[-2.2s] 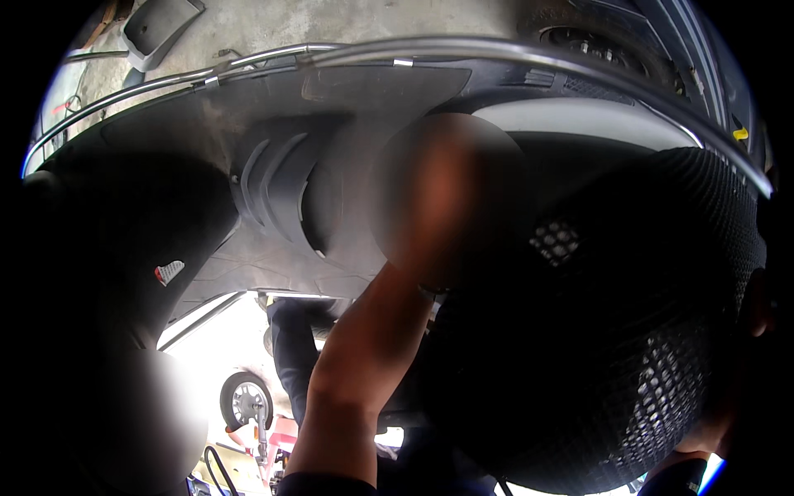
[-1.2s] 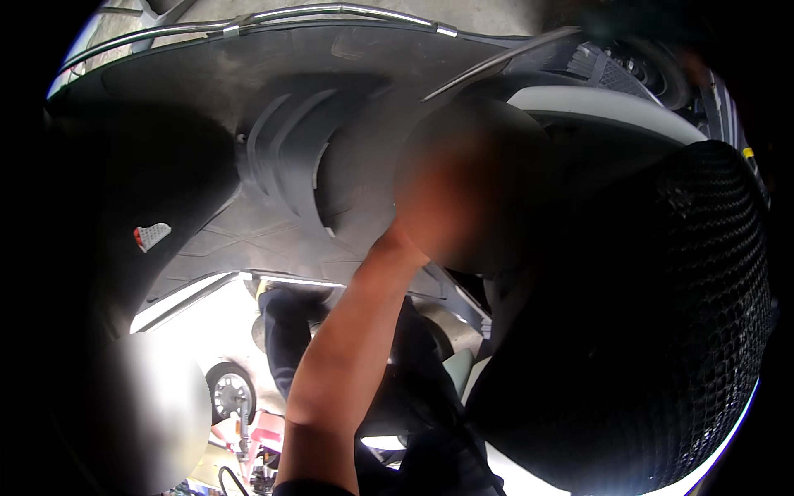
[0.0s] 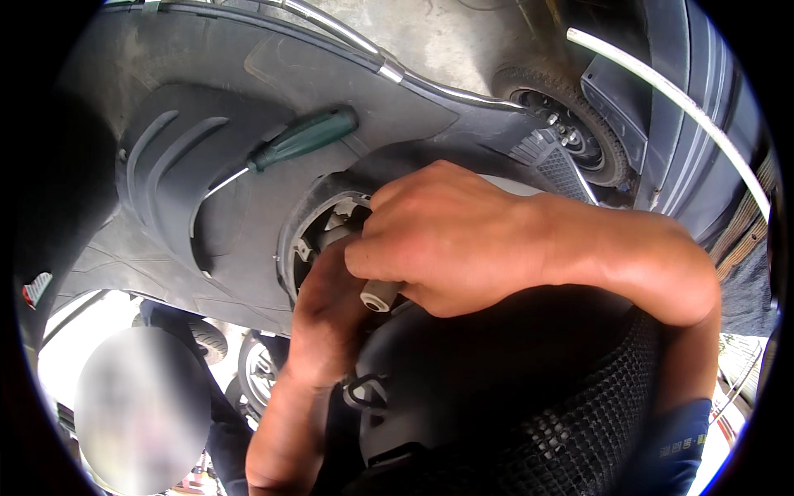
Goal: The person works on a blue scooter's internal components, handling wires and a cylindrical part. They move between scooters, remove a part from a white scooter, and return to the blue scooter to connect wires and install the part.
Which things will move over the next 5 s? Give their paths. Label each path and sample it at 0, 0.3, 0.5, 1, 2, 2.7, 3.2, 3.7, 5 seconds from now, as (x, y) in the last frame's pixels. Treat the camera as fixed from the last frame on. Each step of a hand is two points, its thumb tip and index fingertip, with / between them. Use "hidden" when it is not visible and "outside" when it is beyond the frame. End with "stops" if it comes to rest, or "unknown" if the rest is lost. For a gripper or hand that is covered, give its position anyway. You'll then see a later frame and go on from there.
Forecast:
gray-beige elbow spark plug cap: (381, 293) (451, 258) (438, 251) (406, 265) (382, 300) (376, 267) (383, 263) (373, 271) (375, 260)
left hand: (383, 280)/(390, 244) (433, 262)/(447, 251) (432, 257)/(452, 247) (403, 268)/(418, 238) (363, 305)/(389, 260) (353, 256)/(364, 231) (380, 281)/(373, 247) (373, 268)/(368, 219) (361, 208)/(349, 209)
right hand: (411, 266)/(386, 262) (435, 270)/(421, 253) (448, 278)/(428, 245) (416, 244)/(397, 243) (432, 251)/(444, 245) (443, 249)/(450, 242) (440, 249)/(442, 245) (437, 249)/(443, 242) (431, 253)/(440, 244)

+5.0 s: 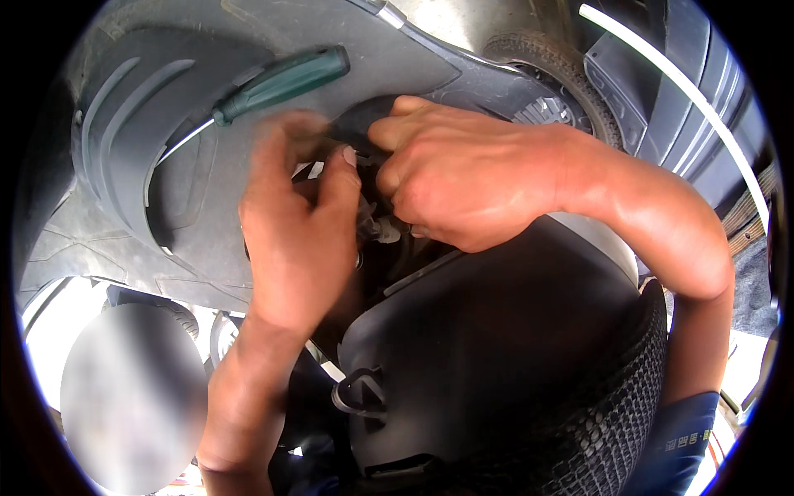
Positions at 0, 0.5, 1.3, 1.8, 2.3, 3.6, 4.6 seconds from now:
gray-beige elbow spark plug cap: (370, 226) (370, 247) (366, 250) (357, 265) (382, 256) (372, 232) hidden
left hand: (356, 163)/(340, 164) (353, 266)/(337, 237) (327, 190)/(318, 197) (354, 317)/(322, 275) (414, 269)/(386, 225) (366, 249)/(376, 214) (372, 266)/(398, 232)

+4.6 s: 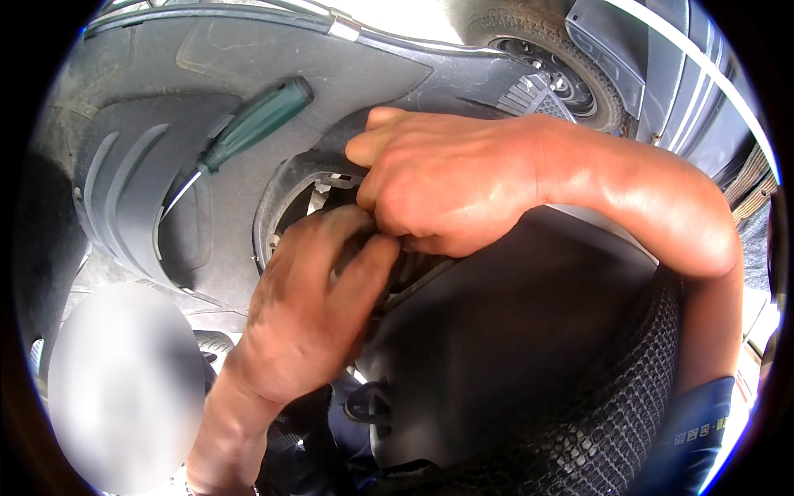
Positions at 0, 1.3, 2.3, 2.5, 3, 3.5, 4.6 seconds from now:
gray-beige elbow spark plug cap: hidden (242, 427) outside hidden hidden hidden hidden
left hand: (370, 283)/(386, 250) (242, 444)/(233, 412) unknown
right hand: (419, 237)/(429, 225) (620, 455)/(641, 440) (657, 400)/(684, 325) (675, 317)/(672, 254) (631, 350)/(649, 309) outside unknown

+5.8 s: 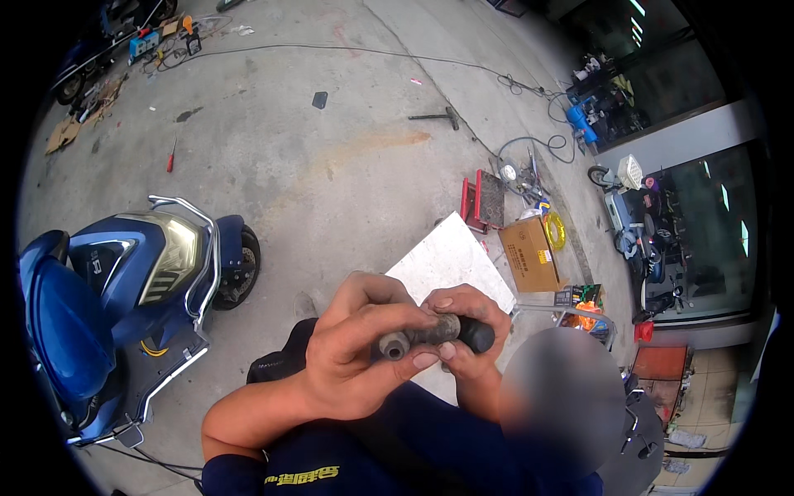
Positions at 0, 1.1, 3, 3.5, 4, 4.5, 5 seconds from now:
gray-beige elbow spark plug cap: (416, 336) (120, 33) (120, 20) (122, 40) (120, 37) (102, 36) (99, 37)
black rounded cylindrical piece: (475, 335) outside hidden hidden hidden hidden hidden
left hand: (428, 356)/(429, 317) (116, 31)/(117, 37) unknown
right hand: (432, 342)/(438, 304) (210, 2)/outside (117, 22)/(120, 21) (120, 40)/(124, 41) (118, 37)/(120, 39) (102, 35)/(101, 37) (99, 36)/(99, 38)

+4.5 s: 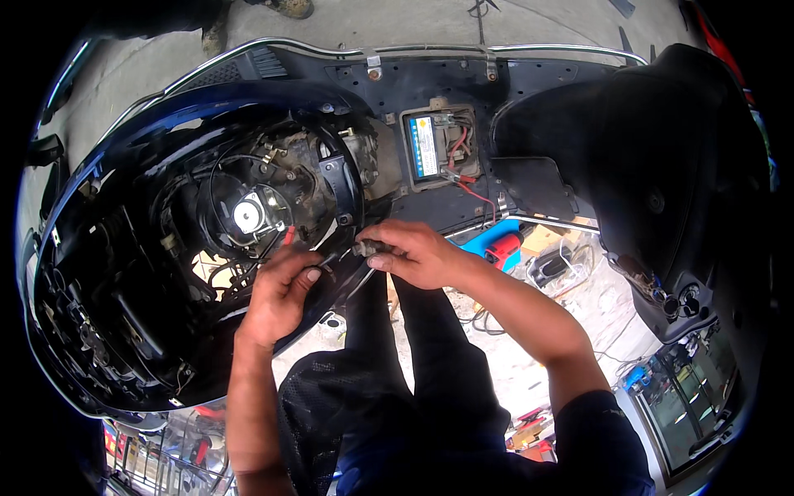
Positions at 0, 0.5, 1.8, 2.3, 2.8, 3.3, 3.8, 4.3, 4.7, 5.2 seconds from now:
gray-beige elbow spark plug cap: (371, 248) (352, 257) (351, 275) (349, 282) (354, 282) (360, 285) (351, 278) (346, 271) stops
black ignition cable: (328, 260) (326, 268) (333, 281) (331, 283) (331, 279) (340, 287) (335, 278) (336, 276) (337, 280) (338, 285)
left hand: (316, 274)/(318, 259) (321, 276)/(321, 267) (322, 291)/(325, 276) (321, 293)/(323, 278) (319, 290)/(323, 281) (324, 299)/(329, 282) (323, 292)/(326, 279) (327, 284)/(325, 279) (328, 290)/(329, 282) (327, 293)/(328, 283)
right hand: (373, 263)/(360, 238) (359, 272)/(346, 250) (337, 279)/(342, 257) (361, 279)/(350, 260) (347, 315)/(333, 271) (351, 276)/(354, 281) (358, 276)/(353, 256) (330, 279)/(343, 283) (359, 282)/(334, 265) (331, 281)/(339, 263)

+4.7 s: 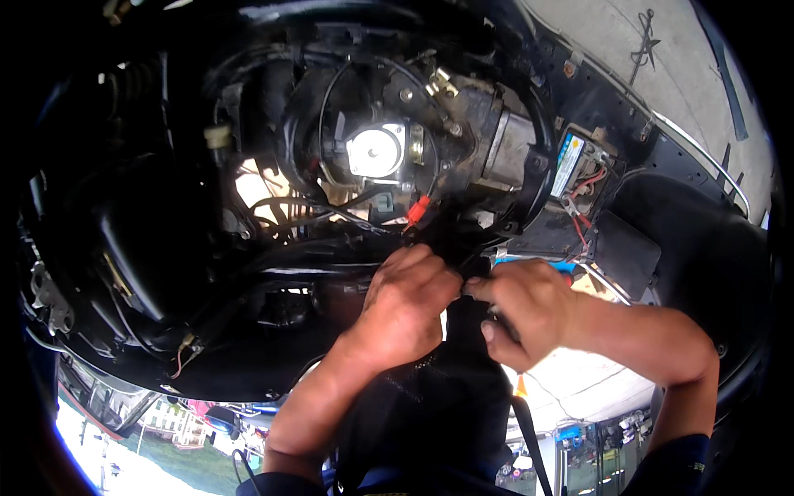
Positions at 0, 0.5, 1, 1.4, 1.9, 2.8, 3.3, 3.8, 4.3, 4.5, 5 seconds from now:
gray-beige elbow spark plug cap: (486, 298) (509, 303) (502, 265) (507, 274) (479, 284) (482, 283) (486, 295) (513, 298) (512, 278) (504, 246) hidden
black ignition cable: (461, 296) (459, 302) (452, 285) (466, 293) hidden hidden hidden (470, 296) (449, 285) (445, 239) hidden
left hand: (434, 297)/(447, 293) (435, 303)/(450, 296) (444, 293)/(453, 284) (441, 301)/(459, 285) (442, 295)/(460, 278) (441, 297)/(459, 290) (437, 299)/(459, 290) (434, 303)/(453, 294) (393, 260)/(403, 241) (393, 223)/(400, 204) (387, 224)/(394, 210)
right hand: (494, 314)/(475, 283) (473, 308)/(496, 291) (498, 293)/(541, 230) (526, 259)/(531, 250) (507, 278)/(498, 269) (484, 289)/(495, 303) (498, 326)/(494, 290) (475, 300)/(489, 292) (501, 276)/(496, 280) (524, 220)/(504, 240) (525, 176)/(501, 187)

